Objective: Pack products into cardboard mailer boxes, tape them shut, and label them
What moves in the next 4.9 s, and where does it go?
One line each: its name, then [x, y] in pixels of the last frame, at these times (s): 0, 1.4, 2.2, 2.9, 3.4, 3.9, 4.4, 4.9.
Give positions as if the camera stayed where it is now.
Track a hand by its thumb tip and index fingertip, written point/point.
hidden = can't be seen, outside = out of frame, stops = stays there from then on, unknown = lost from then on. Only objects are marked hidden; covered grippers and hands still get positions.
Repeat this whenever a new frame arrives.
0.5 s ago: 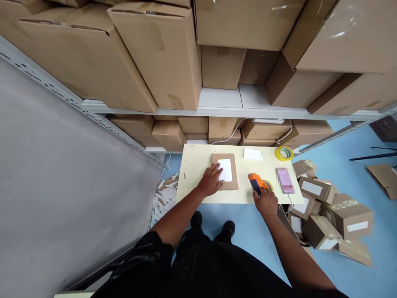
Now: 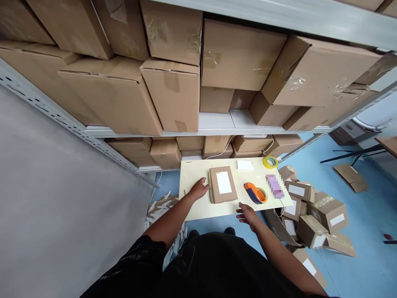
small cardboard mailer box with white label: [223, 184] [229, 188] [225, 190] stops
left hand: [210, 184]/[206, 178] [226, 194]/[225, 184] [208, 196]/[208, 198] [213, 194]/[211, 190] [212, 197]/[211, 192] [213, 196]/[211, 192] [213, 196]/[211, 193] [213, 177]/[213, 177]
right hand: [238, 202]/[238, 206] [240, 191]/[235, 193] [238, 189]/[241, 182] [242, 188]/[241, 193] [240, 191]/[240, 195] [241, 190]/[240, 193] [241, 190]/[240, 193] [251, 182]/[248, 185]

